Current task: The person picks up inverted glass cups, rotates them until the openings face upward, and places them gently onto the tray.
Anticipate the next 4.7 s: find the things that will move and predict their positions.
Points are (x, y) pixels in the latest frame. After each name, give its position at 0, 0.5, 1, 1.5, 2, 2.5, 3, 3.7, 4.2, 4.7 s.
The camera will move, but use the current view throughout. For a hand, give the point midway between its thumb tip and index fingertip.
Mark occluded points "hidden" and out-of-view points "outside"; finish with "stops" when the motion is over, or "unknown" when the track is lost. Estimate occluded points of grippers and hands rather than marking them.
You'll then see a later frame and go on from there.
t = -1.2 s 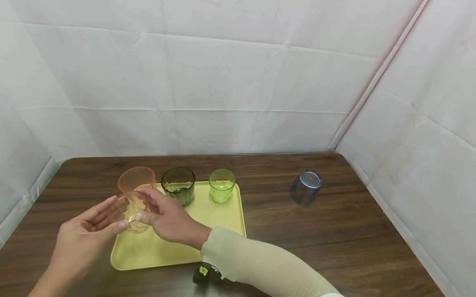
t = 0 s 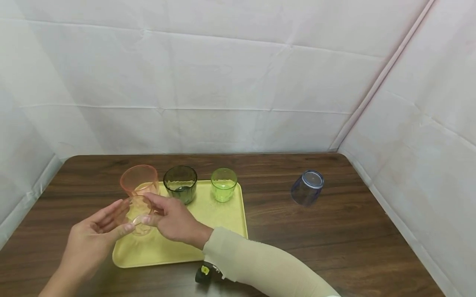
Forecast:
left hand: (130, 208) (131, 208) (131, 210) (134, 210) (135, 209) (134, 210) (132, 207) (137, 206) (142, 207) (143, 211)

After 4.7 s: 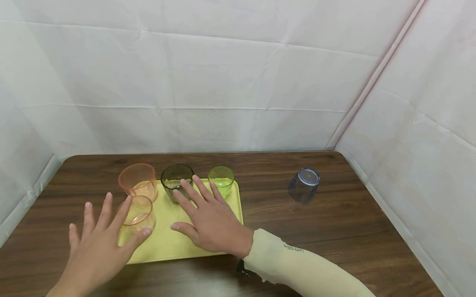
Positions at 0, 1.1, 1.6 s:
left hand: (140, 208) (129, 214) (123, 222)

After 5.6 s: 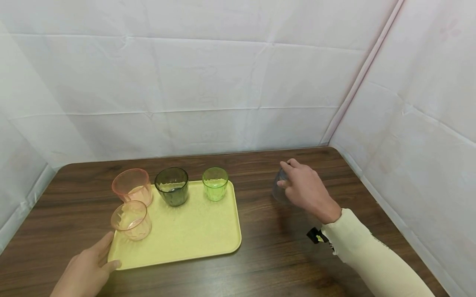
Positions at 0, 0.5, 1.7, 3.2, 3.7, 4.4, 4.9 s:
blue glass cup: (283, 186) (276, 187) (261, 189) (244, 192) (238, 192) (229, 194) (221, 195)
right hand: (274, 171) (265, 173) (251, 175) (232, 179) (227, 181) (218, 185) (211, 187)

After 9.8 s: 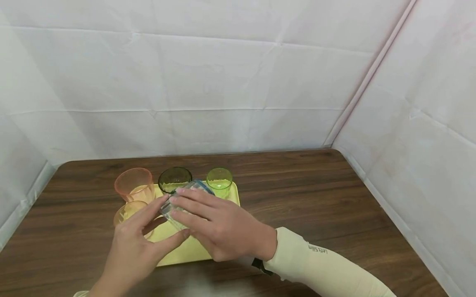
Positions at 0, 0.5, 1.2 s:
right hand: (180, 216) (176, 221) (185, 203)

